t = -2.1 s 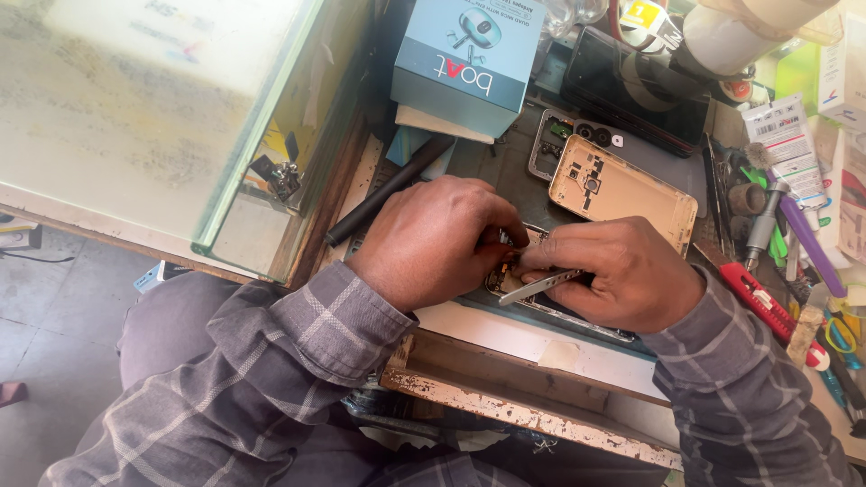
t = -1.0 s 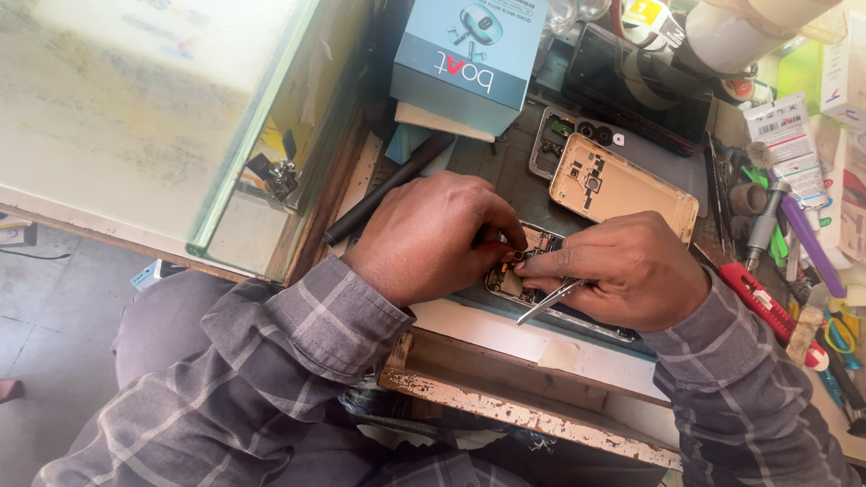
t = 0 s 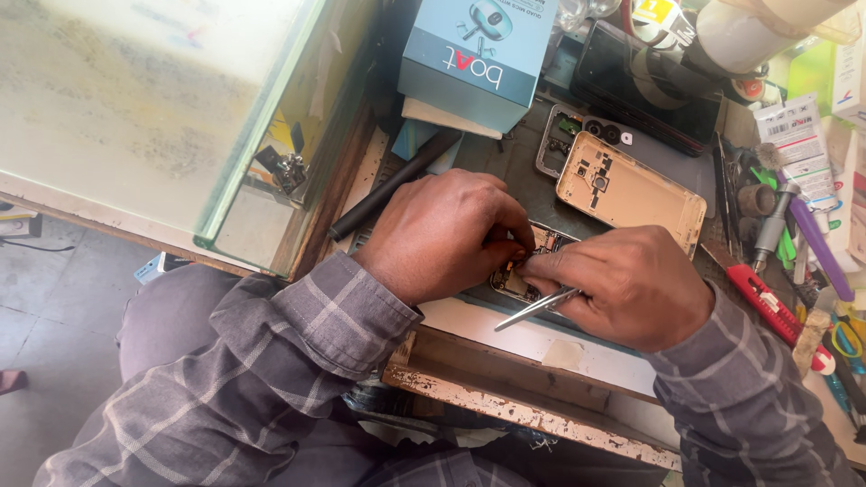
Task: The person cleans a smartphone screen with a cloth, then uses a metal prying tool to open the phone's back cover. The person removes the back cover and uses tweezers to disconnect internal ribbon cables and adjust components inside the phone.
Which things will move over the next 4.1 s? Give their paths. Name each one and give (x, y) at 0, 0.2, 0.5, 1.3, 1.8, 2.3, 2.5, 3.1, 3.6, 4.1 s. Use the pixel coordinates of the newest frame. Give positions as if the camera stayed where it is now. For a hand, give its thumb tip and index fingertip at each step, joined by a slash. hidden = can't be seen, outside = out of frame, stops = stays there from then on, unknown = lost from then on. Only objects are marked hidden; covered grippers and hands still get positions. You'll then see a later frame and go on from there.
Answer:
metal tweezers: (558, 298) (564, 301) (583, 287) (574, 296) (570, 298) (550, 303) (570, 295) stops

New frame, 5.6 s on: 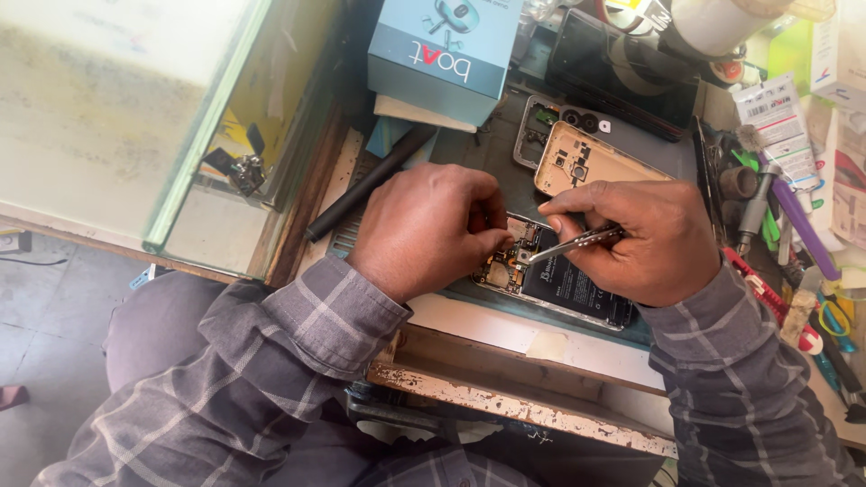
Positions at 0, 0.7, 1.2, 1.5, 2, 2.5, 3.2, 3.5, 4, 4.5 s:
metal tweezers: (590, 238) (586, 246) (667, 182) (602, 229) (697, 222) (671, 214) (621, 245) (621, 239) (616, 248) (598, 285)
left hand: (505, 238)/(489, 230) (502, 240)/(489, 230) (510, 233)/(498, 220) (507, 224)/(496, 210) (497, 287)/(527, 201) (491, 277)/(510, 182) (475, 277)/(490, 190) stops
right hand: (552, 225)/(549, 202) (558, 244)/(551, 230) (625, 179)/(599, 191) (584, 221)/(568, 228) (668, 221)/(604, 221) (615, 191)/(619, 172) (563, 224)/(562, 207) (568, 217)/(563, 202) (556, 236)/(553, 213) (536, 278)/(533, 260)

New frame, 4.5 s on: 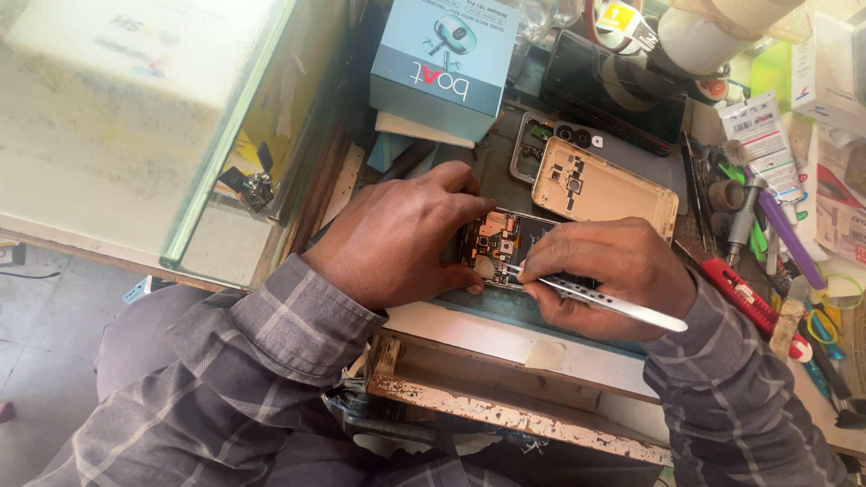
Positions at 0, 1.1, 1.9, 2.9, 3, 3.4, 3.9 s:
metal tweezers: (595, 298) (578, 328) (570, 346) (568, 276) (565, 275) (559, 278) (571, 265)
right hand: (535, 291)/(532, 274) (526, 304)/(526, 290) (531, 323)/(526, 297) (520, 274)/(526, 252) (521, 275)/(524, 253) (522, 271)/(520, 255) (532, 256)/(538, 241)

